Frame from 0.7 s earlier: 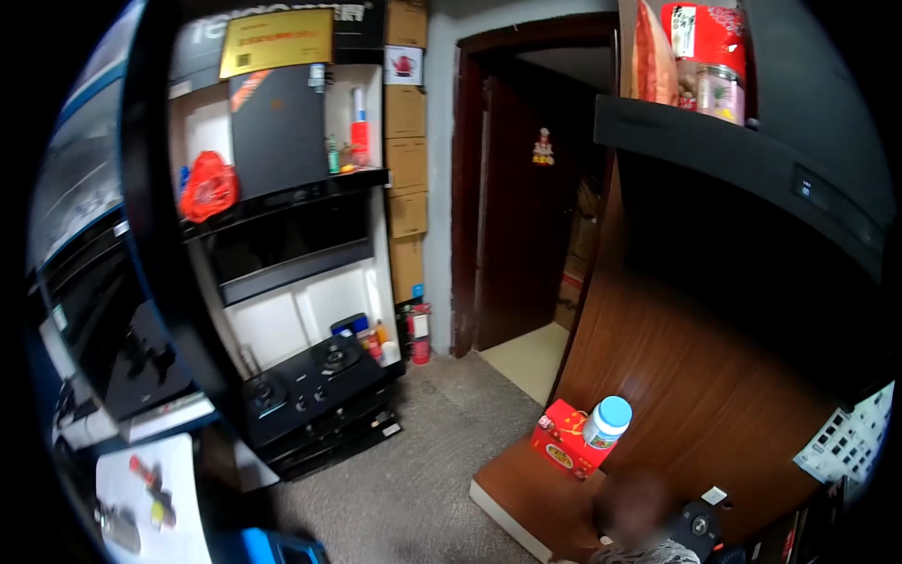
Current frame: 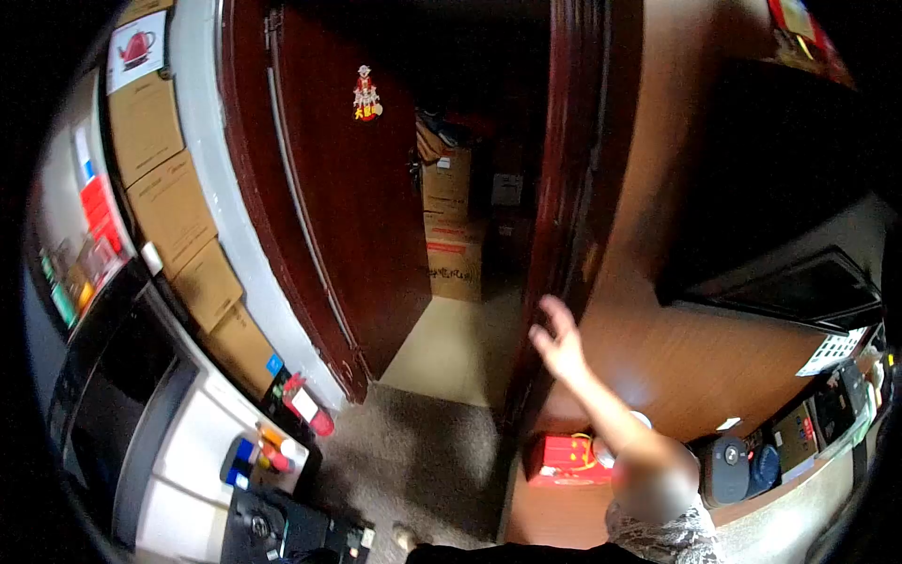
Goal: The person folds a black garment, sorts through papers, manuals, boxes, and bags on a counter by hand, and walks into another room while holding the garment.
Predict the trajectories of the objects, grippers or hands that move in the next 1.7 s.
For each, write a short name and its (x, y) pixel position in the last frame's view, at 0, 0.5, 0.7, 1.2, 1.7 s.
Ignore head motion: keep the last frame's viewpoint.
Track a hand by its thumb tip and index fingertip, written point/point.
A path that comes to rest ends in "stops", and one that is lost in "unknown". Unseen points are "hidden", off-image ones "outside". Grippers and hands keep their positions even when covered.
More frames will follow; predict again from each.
folded black garment: hidden (315, 345) (360, 284) (401, 236) (505, 177)
left hand: (288, 549)/(297, 541) (298, 332)/(307, 328) (343, 275)/(353, 272) (395, 225)/(405, 223) (501, 170)/(506, 171)
right hand: (536, 337)/(549, 308) (547, 262)/(555, 253) (479, 244)/(477, 248) (493, 188)/(492, 189) (555, 199)/(554, 202)

